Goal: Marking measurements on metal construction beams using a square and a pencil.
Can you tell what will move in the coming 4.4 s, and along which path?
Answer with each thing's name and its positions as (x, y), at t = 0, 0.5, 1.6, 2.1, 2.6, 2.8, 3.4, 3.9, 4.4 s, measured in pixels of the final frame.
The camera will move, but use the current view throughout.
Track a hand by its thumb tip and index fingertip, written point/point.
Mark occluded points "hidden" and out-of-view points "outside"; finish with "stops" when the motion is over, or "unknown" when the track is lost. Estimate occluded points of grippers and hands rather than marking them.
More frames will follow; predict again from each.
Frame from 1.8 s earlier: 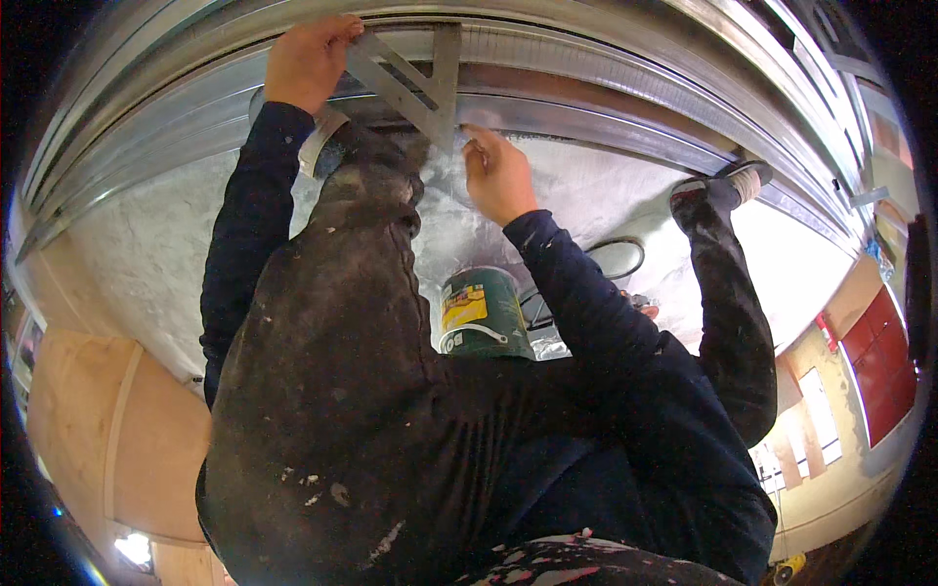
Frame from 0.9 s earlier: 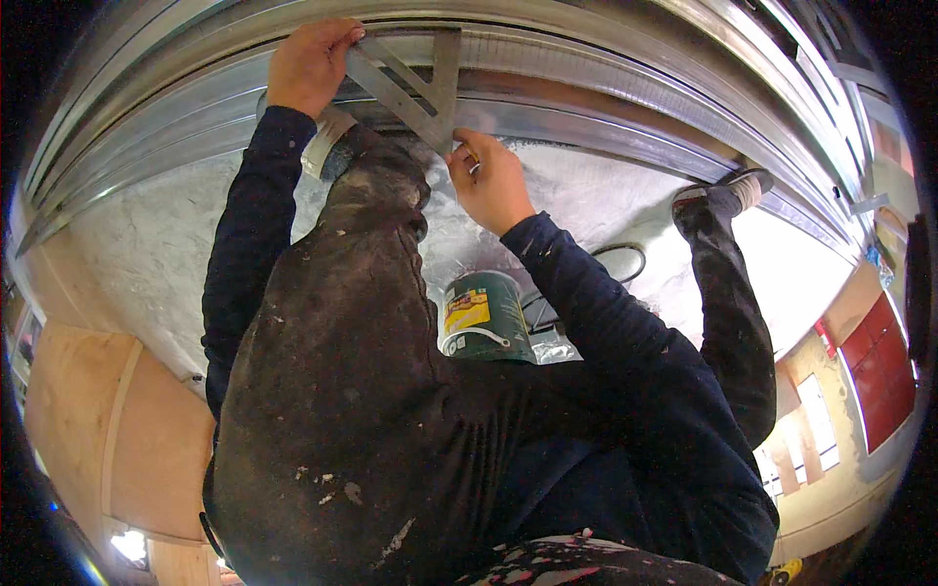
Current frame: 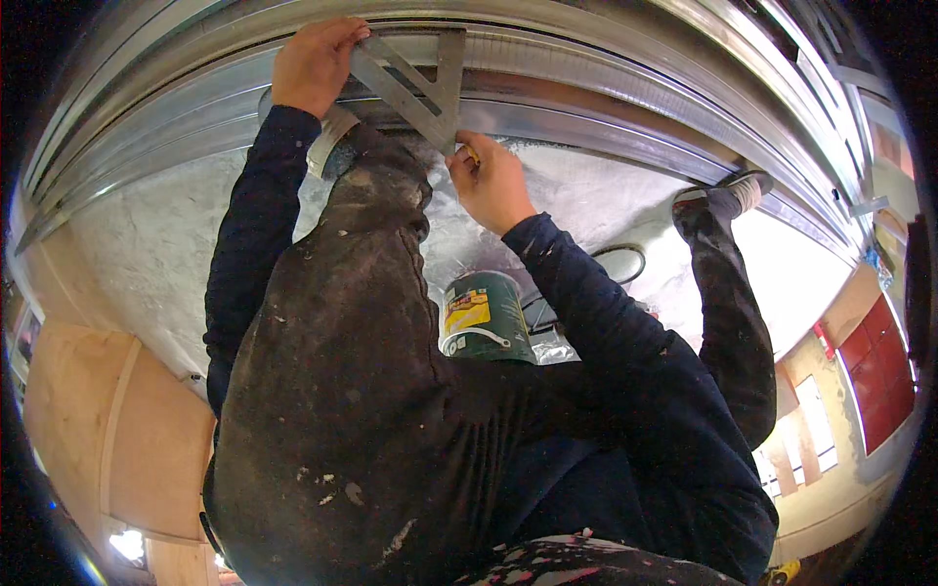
short yellow pencil: (471, 161) (479, 28) (475, 158) (464, 164) (462, 164) (463, 164) (474, 58) (476, 94) (470, 150)
right hand: (457, 159)/(460, 140) (486, 32)/(484, 27) (462, 150)/(462, 138) (445, 155)/(451, 139) (447, 159)/(450, 145) (446, 160)/(450, 145) (477, 69)/(474, 59) (470, 106)/(470, 103) (463, 144)/(461, 138)

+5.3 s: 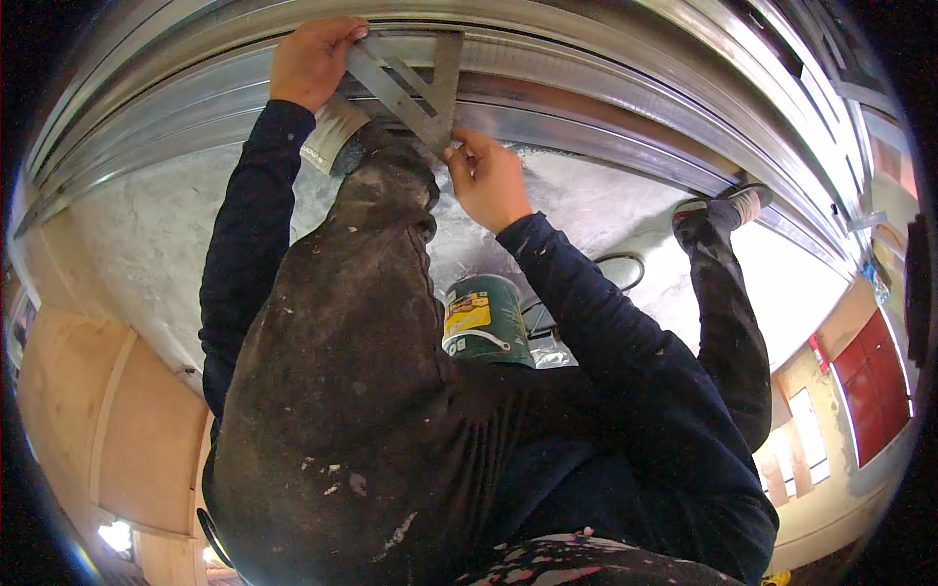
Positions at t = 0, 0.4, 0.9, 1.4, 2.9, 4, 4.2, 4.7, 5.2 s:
metal triangular square: (419, 85) (419, 86) (419, 86) (418, 87) (409, 85) (411, 87) (411, 84) (397, 84) (405, 85)
short yellow pencil: (469, 161) (469, 161) (484, 53) (485, 67) (454, 149) (470, 61) (465, 36) hidden hidden
left hand: (354, 33)/(359, 23) (353, 34)/(359, 25) (351, 36)/(360, 25) (348, 38)/(359, 29) (345, 34)/(351, 24) (343, 38)/(354, 28) (345, 36)/(355, 26) (329, 36)/(339, 23) (332, 37)/(344, 24)
right hand: (451, 154)/(456, 138) (452, 153)/(456, 140) (483, 62)/(481, 55) (486, 75)/(486, 67) (452, 151)/(446, 137) (474, 72)/(473, 66) (471, 46)/(473, 41) (447, 162)/(434, 142) (449, 158)/(439, 141)

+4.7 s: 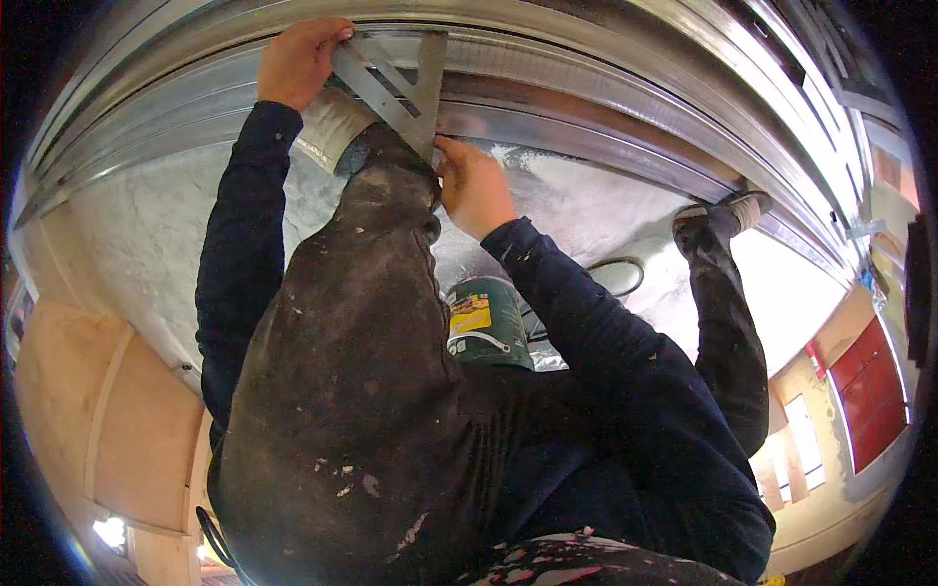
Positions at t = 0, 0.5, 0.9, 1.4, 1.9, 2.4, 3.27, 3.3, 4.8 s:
metal triangular square: (402, 85) (409, 86) (410, 85) (412, 87) (411, 86) (413, 87) outside outside (401, 79)
short yellow pencil: hidden hidden hidden (469, 70) (471, 72) (514, 78) (621, 103) (649, 107) (474, 180)
left hand: (334, 35)/(345, 22) (337, 36)/(350, 23) (338, 36)/(353, 19) (338, 37)/(353, 21) (339, 40)/(353, 28) (339, 42)/(354, 29) outside outside (340, 32)/(347, 25)
right hand: (451, 164)/(438, 144) (453, 160)/(443, 143) (453, 160)/(443, 143) (473, 84)/(471, 66) (471, 81)/(469, 71) (463, 119)/(461, 112) (585, 118)/(592, 97) (621, 117)/(627, 87) (467, 182)/(467, 163)

